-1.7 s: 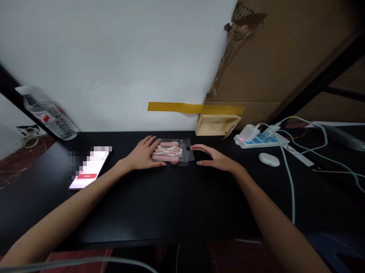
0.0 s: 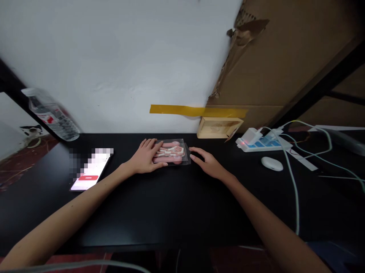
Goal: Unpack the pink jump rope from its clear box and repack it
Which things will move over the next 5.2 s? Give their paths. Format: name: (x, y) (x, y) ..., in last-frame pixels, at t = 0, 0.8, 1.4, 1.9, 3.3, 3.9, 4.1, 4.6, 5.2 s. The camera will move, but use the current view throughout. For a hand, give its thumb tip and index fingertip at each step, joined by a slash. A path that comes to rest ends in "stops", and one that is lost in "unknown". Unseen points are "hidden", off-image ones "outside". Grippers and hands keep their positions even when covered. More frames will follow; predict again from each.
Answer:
clear plastic box: (169, 152) (169, 153) (176, 162) (177, 159) stops
pink beaded jump rope: (170, 152) (170, 153) (176, 160) stops
left hand: (167, 165)/(164, 143) (168, 166)/(164, 143) (166, 162)/(170, 160) (162, 170)/(163, 147) unknown
right hand: (190, 156)/(186, 149) (183, 165)/(182, 147) (188, 157)/(185, 145) (190, 167)/(186, 148) (191, 165)/(186, 149) stops

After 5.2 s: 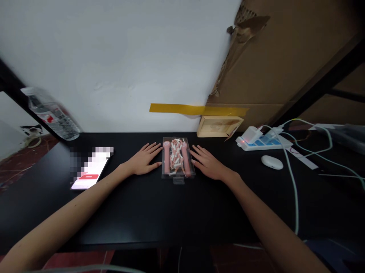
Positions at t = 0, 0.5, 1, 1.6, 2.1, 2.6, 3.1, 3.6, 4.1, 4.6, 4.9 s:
clear plastic box: (177, 158) (177, 158) (177, 158) (177, 158) (170, 158) (168, 154) (169, 154) (167, 156) stops
pink beaded jump rope: (176, 156) (176, 156) (176, 156) (176, 156) (171, 157) (168, 153) (171, 154) (170, 155) stops
right hand: (192, 161)/(187, 149) (191, 161)/(187, 150) (191, 162)/(187, 150) (191, 162)/(188, 150) (185, 164)/(192, 141) (188, 161)/(182, 157) (186, 170)/(186, 146) (183, 171)/(184, 150) (188, 165)/(183, 151) (186, 159)/(182, 156) (186, 158)/(183, 158)

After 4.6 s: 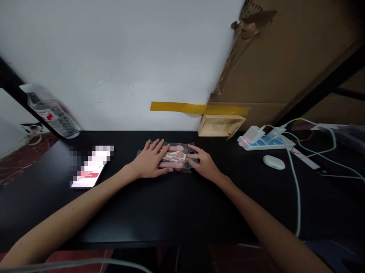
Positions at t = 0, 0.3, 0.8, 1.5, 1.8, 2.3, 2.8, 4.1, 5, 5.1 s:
clear plastic box: (169, 157) (169, 157) (169, 156) (168, 156) (168, 155) (167, 153) (165, 143) (173, 134) stops
pink beaded jump rope: (173, 156) (173, 156) (181, 155) (180, 156) (182, 156) (191, 155) (200, 148) (181, 159) (177, 159) (177, 159)
left hand: (171, 169)/(170, 146) (171, 170)/(170, 146) (167, 168)/(167, 144) (164, 168)/(167, 144) (165, 167)/(167, 143) (163, 168)/(166, 143) (158, 153)/(159, 138) (172, 170)/(174, 150) (168, 170)/(166, 147) (168, 169)/(165, 147)
right hand: (186, 158)/(182, 155) (186, 158)/(183, 157) (198, 156)/(197, 157) (190, 166)/(185, 150) (191, 166)/(184, 151) (193, 166)/(190, 144) (200, 156)/(198, 142) (182, 169)/(183, 146) (186, 174)/(185, 146) (186, 173)/(186, 145)

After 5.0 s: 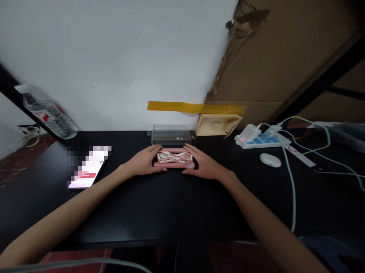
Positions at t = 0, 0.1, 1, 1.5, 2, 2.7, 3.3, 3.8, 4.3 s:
pink beaded jump rope: (174, 158) (174, 158) (175, 157) (176, 159) (175, 158) (164, 155) (172, 157) stops
left hand: (166, 169)/(163, 146) (166, 168)/(163, 147) (166, 167)/(162, 146) (174, 171)/(174, 151) (171, 165)/(172, 151) (167, 167)/(182, 160) (173, 156)/(186, 158) (172, 160)/(183, 161) (167, 161)/(189, 162)
right hand: (184, 173)/(183, 145) (183, 172)/(184, 145) (184, 170)/(186, 143) (181, 170)/(177, 149) (181, 167)/(180, 144) (170, 125)/(148, 135) (172, 133)/(162, 132) (174, 128)/(156, 135) (174, 133)/(159, 135)

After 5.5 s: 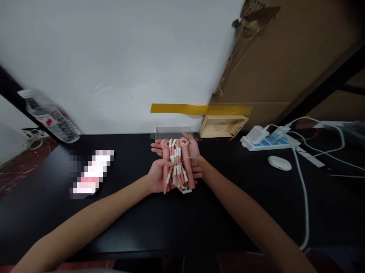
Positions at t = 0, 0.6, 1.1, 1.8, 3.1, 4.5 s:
pink beaded jump rope: (177, 164) (177, 164) (176, 164) (176, 165) (175, 153) (184, 166)
left hand: (173, 164)/(197, 164) (173, 164)/(197, 165) (172, 163)/(197, 163) (171, 165)/(197, 163) (169, 161)/(170, 151) (181, 167)/(181, 158)
right hand: (180, 132)/(159, 139) (184, 128)/(157, 141) (184, 127)/(158, 140) (183, 127)/(156, 141) (207, 135)/(194, 133) (183, 178)/(182, 153)

